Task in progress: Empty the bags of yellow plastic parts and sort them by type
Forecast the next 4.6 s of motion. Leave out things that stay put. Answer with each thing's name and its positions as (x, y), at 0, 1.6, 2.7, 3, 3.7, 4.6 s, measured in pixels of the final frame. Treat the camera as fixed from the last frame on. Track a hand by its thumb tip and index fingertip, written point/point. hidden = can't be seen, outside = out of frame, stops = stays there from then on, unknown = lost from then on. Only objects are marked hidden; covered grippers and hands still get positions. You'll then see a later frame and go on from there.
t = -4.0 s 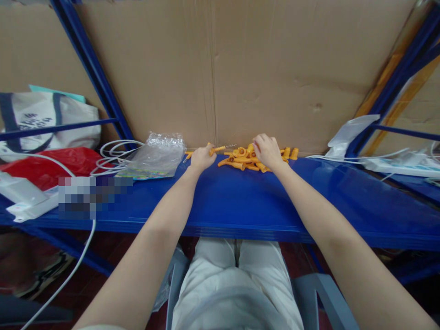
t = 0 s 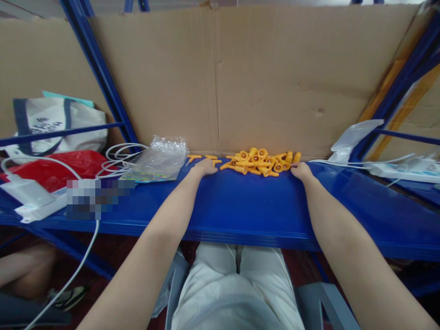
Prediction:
yellow T-handle corkscrew: (212, 159) (207, 158) (206, 159) (206, 159) (202, 159) (202, 159)
right hand: (291, 169)/(286, 166) (290, 169)/(286, 167) (290, 169)/(285, 167) (290, 168)/(285, 166) (289, 155)/(282, 153) (249, 157)/(245, 157)

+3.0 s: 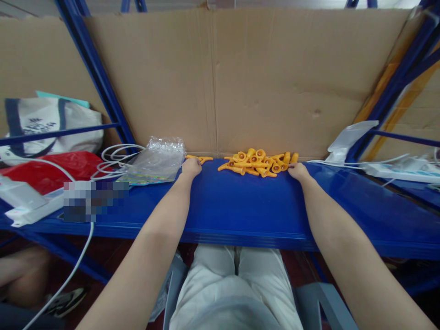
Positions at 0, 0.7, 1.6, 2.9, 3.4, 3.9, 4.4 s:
yellow T-handle corkscrew: (225, 166) (225, 165) (229, 161) (232, 156) stops
yellow plastic sleeve cap: hidden hidden (240, 163) (242, 154) stops
left hand: (198, 165)/(200, 164) (218, 164)/(222, 163) (226, 163)/(229, 163) (231, 156)/(232, 155) stops
right hand: (287, 169)/(283, 166) (286, 155)/(280, 154) (247, 158)/(243, 158) (243, 151)/(243, 152) (246, 161)/(241, 155) (242, 159)/(240, 155) (248, 159)/(242, 155)

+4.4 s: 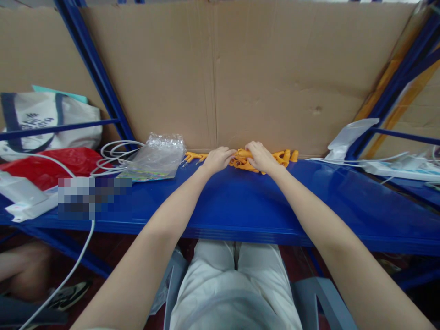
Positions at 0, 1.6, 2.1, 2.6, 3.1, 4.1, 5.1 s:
yellow T-handle corkscrew: (233, 154) (223, 153) (215, 150) (222, 159) (223, 162) (216, 147) (203, 156)
yellow plastic sleeve cap: (244, 153) (296, 158) stops
left hand: (232, 156)/(235, 152) (225, 154)/(224, 153) (216, 157)/(222, 156) (219, 163)/(225, 164) (224, 168)/(222, 165) (211, 152)/(211, 154) (201, 162)/(197, 160)
right hand: (248, 157)/(242, 152) (290, 166)/(291, 157) (293, 164)/(293, 161) unknown

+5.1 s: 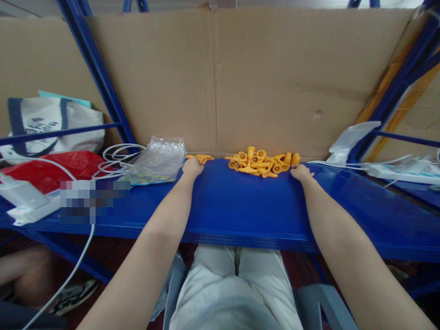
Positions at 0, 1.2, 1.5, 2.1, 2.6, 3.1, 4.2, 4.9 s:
yellow T-handle corkscrew: hidden hidden (239, 167) (240, 157) (239, 158) (239, 159) (236, 163) (231, 163)
yellow plastic sleeve cap: hidden hidden hidden (251, 153) (251, 157) (249, 160) (247, 162) (252, 159)
left hand: (202, 165)/(198, 163) (240, 174)/(247, 170) (240, 175)/(239, 173) (237, 160)/(239, 162) (236, 160)/(239, 159) (237, 162)/(242, 160) (241, 162)/(237, 170) (235, 162)/(232, 169)
right hand: (290, 169)/(288, 166) (263, 159)/(259, 160) (264, 161)/(258, 160) (255, 156)/(248, 146) (253, 162)/(249, 156) (244, 164)/(245, 162) (245, 165)/(245, 159) (252, 161)/(250, 158)

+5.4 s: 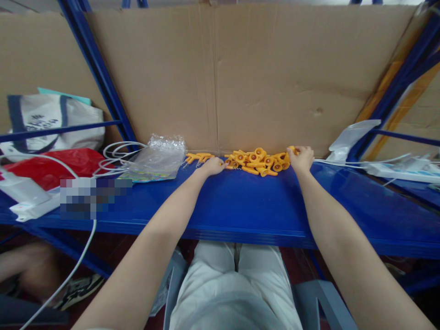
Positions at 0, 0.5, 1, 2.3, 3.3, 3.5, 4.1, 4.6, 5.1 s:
yellow T-handle corkscrew: (224, 165) (220, 164) (213, 157) (214, 157) (206, 156) stops
yellow plastic sleeve cap: (292, 150) (292, 162) (294, 160) (293, 160) (294, 160) (294, 160) (294, 159) hidden hidden
left hand: (227, 164)/(222, 171) (223, 162)/(218, 163) (216, 153)/(210, 149) (214, 160)/(210, 159) (206, 163)/(208, 162) (205, 161)/(207, 161) (221, 162)/(227, 159) (225, 164)/(235, 157) (226, 161)/(231, 161)
right hand: (289, 148)/(292, 148) (289, 162)/(290, 161) (286, 165)/(286, 165) (287, 166)/(286, 167) (287, 167)/(286, 168) (286, 166)/(286, 167) (290, 166)/(287, 167) (292, 158)/(290, 159) (271, 151)/(269, 151)

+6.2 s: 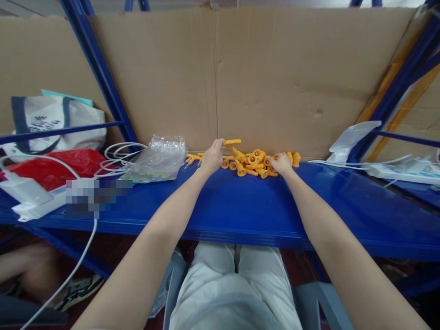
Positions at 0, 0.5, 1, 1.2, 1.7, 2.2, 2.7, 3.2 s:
yellow T-handle corkscrew: (230, 143) (231, 144) (231, 143) (231, 141) (232, 141) (231, 153) (230, 155) (230, 156)
left hand: (221, 147)/(227, 142) (222, 148)/(226, 144) (222, 148)/(226, 143) (222, 146)/(225, 141) (227, 146)/(226, 146) (226, 155)/(233, 136) (225, 158)/(230, 142) (224, 158)/(228, 142)
right hand: (270, 157)/(272, 156) (273, 161)/(270, 163) (268, 158)/(264, 158) (257, 149)/(255, 147) (240, 142)/(244, 155) (233, 153)/(242, 162) (236, 161)/(240, 159) (238, 162)/(240, 159)

